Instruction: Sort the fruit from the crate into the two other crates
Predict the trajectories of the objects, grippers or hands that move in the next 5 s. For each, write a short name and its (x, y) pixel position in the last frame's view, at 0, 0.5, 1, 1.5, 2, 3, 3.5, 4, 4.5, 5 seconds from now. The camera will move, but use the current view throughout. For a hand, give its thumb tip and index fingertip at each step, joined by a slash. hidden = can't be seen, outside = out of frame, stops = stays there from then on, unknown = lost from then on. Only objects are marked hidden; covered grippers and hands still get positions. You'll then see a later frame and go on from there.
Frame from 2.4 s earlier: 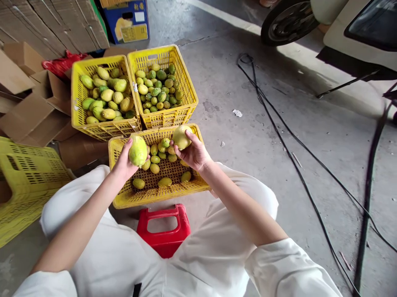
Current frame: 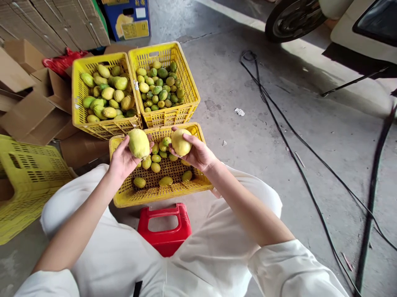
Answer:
yellow-green oval fruit: (139, 144) (139, 147) (139, 150) (139, 150) (142, 147) (138, 147) (137, 147) (137, 152) (138, 146) (137, 143)
pale yellow round fruit: (181, 142) (181, 132) (175, 140) (175, 144) (178, 140) (175, 140) (176, 149) (181, 144) (181, 138) (179, 137)
right hand: (180, 134)/(175, 130) (186, 127)/(179, 126) (182, 138)/(179, 132) (175, 135)/(170, 137) (180, 133)/(175, 131) (185, 135)/(178, 129) (178, 134)/(171, 138) (182, 128)/(173, 134) (182, 131)/(175, 131) (187, 129)/(176, 129)

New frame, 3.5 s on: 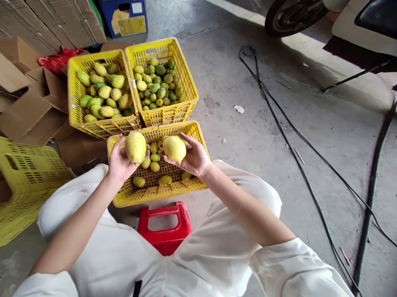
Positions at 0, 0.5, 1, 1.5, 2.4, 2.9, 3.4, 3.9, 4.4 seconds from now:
yellow-green oval fruit: (135, 147) (135, 152) (136, 146) (134, 143) (135, 151) (128, 159) (102, 124) hidden hidden
pale yellow round fruit: (174, 148) (180, 143) (180, 137) (177, 136) (173, 160) (152, 74) hidden hidden hidden
left hand: (128, 136)/(139, 136) (131, 134)/(141, 136) (129, 133)/(138, 135) (125, 137)/(134, 131) (132, 142)/(135, 142) (126, 149)/(126, 151) (91, 120)/(98, 118) (56, 123)/(75, 116) (137, 158)/(138, 158)
right hand: (177, 133)/(169, 137) (180, 127)/(172, 133) (180, 130)/(173, 130) (185, 128)/(175, 128) (173, 155)/(172, 155) (182, 125)/(178, 118) (186, 186)/(187, 180) (188, 189)/(190, 184) (186, 162)/(185, 162)

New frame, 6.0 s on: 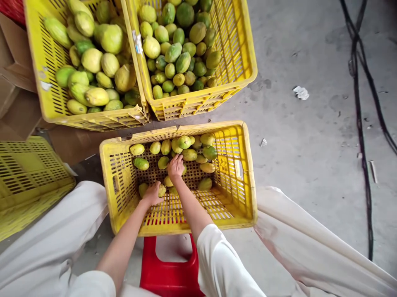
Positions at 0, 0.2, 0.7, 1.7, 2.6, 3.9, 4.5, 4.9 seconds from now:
large bumpy yellow fruit: (159, 191) (157, 190) (151, 194) (137, 257) (127, 275) (113, 271) (122, 256) (129, 235)
green fruit with a yellow side: (182, 169) (180, 169) (173, 170) outside outside outside outside outside
left hand: (162, 198)/(161, 185) (161, 199)/(157, 183) (158, 195)/(151, 181) (116, 283)/(146, 219) (102, 296)/(137, 237) outside/(121, 233) (88, 272)/(126, 229) (90, 250)/(120, 208)
right hand: (172, 161)/(176, 155) (173, 160)/(177, 156) (172, 171)/(172, 169) outside/(220, 276) unknown

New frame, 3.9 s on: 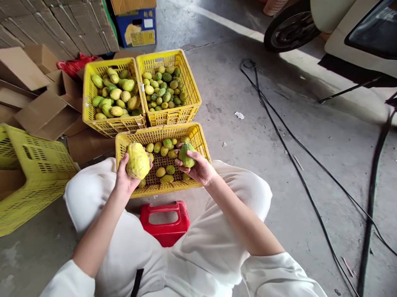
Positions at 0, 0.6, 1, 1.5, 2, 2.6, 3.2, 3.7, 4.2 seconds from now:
right hand: (187, 152)/(182, 147) (187, 154)/(182, 148) (192, 148)/(186, 143) (193, 147)/(183, 144) (192, 140)/(183, 146) (191, 140)/(183, 148) (188, 143)/(185, 144) (181, 154)/(180, 150) (189, 152)/(183, 144)

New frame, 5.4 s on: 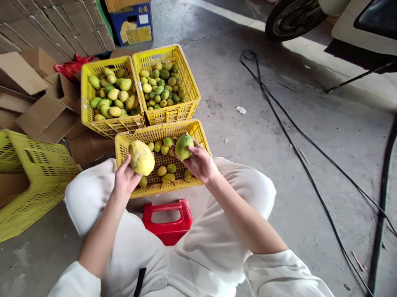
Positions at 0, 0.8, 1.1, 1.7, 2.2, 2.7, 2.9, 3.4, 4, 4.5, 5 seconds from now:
large bumpy yellow fruit: (141, 158) (131, 161) (133, 158) (137, 160) (138, 161) (142, 161) (139, 162) (139, 162) (134, 161) (135, 157) (138, 156)
green fruit with a yellow side: (184, 147) (193, 147) (192, 142) (192, 144) (194, 148) (193, 151) (193, 149) (187, 153) (184, 152) (185, 146) (185, 148)
left hand: (130, 152)/(135, 144) (118, 150)/(134, 145) (118, 151)/(129, 144) (122, 152)/(134, 144) (128, 153)/(139, 147) (132, 152)/(136, 148) (133, 153)/(139, 149) (129, 153)/(135, 148) (121, 149)/(135, 147) (122, 150)/(128, 142) (125, 151)/(132, 142)
right hand: (189, 146)/(186, 138) (195, 138)/(186, 137) (202, 140)/(191, 134) (199, 140)/(191, 133) (196, 141)/(194, 135) (192, 145)/(188, 139) (197, 140)/(191, 136) (184, 145)/(178, 141) (183, 147)/(181, 138) (189, 148)/(187, 135) (191, 144)/(189, 135)

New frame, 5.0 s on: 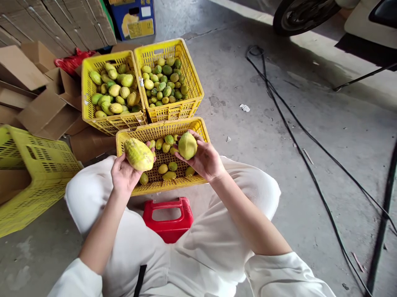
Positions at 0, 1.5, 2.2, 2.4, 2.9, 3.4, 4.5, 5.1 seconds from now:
large bumpy yellow fruit: (139, 154) (132, 161) (133, 158) (135, 157) (129, 156) (137, 152) (141, 157) (134, 160)
green fruit with a yellow side: (187, 146) (196, 144) (199, 146) (197, 147) (195, 146) (192, 143) (194, 147) (192, 165)
left hand: (126, 149)/(133, 139) (121, 149)/(133, 142) (117, 147)/(132, 142) (128, 150)/(134, 144) (114, 145)/(133, 142) (124, 148)/(132, 140) (126, 148)/(138, 143) (126, 150)/(130, 148)
right hand: (195, 142)/(192, 133) (202, 140)/(188, 138) (198, 142)/(190, 142) (196, 147)/(194, 146) (195, 146)/(189, 139) (198, 139)/(189, 136) (200, 139)/(193, 135) (184, 158)/(190, 155)

